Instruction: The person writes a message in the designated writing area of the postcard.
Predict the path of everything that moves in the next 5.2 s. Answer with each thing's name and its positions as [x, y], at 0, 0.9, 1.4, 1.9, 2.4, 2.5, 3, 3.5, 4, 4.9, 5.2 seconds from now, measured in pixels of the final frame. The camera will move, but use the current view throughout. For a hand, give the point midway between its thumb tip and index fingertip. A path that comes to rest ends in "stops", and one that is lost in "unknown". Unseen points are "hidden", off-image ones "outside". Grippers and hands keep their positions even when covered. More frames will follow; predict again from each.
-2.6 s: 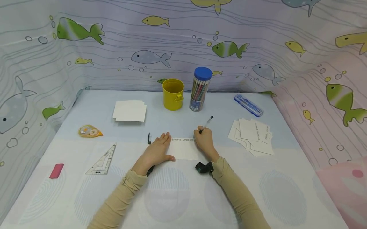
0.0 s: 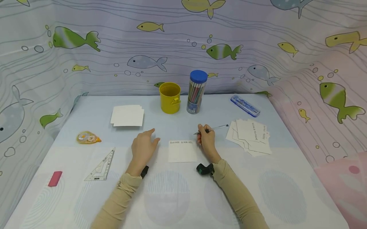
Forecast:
clear pen with black grip: [210, 130] [213, 129] [213, 129] [212, 129] [207, 129] [207, 129] [202, 131] [199, 132] [198, 133] [195, 135] [195, 135]
pen cap with black clip: hidden [149, 141] [153, 135] [163, 130] [174, 132] [175, 132] [178, 133] [179, 134] stops
left hand: [154, 136] [144, 143] [146, 138] [157, 131] [168, 131] [170, 131] [172, 133] [173, 133] [174, 134] stops
right hand: [197, 130] [199, 128] [199, 128] [197, 128] [193, 127] [193, 126] [190, 130] [188, 131] [186, 133] stops

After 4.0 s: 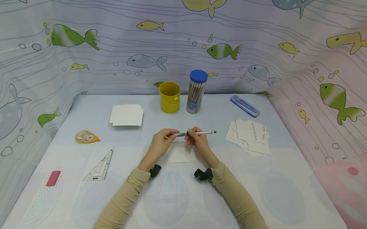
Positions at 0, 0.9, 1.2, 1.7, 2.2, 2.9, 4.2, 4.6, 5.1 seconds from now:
clear pen with black grip: [197, 133] [195, 135] [195, 136] [194, 135] [192, 134] [192, 136] [195, 135] [196, 135] [205, 129]
pen cap with black clip: [179, 135] [180, 135] [181, 136] [181, 136] [179, 134] [179, 136] [182, 135] [182, 135] [188, 125]
left hand: [174, 134] [175, 134] [175, 135] [175, 135] [174, 134] [175, 135] [178, 136] [175, 135] [166, 129]
right hand: [185, 133] [185, 132] [186, 134] [186, 134] [184, 132] [184, 134] [185, 132] [186, 131] [197, 124]

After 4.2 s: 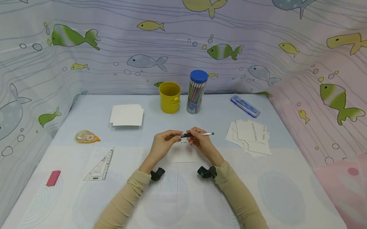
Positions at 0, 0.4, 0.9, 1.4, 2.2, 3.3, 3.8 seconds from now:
clear pen with black grip: [195, 135] [197, 135] [205, 129] [209, 128] [222, 126] [214, 132] [210, 135]
pen cap with black clip: [182, 135] [182, 135] [189, 125] [193, 124] [207, 120] [209, 124] [206, 126]
left hand: [178, 136] [175, 135] [166, 129] [162, 126] [155, 122] [155, 130] [158, 137]
right hand: [185, 132] [187, 131] [197, 124] [203, 122] [217, 121] [205, 131] [202, 137]

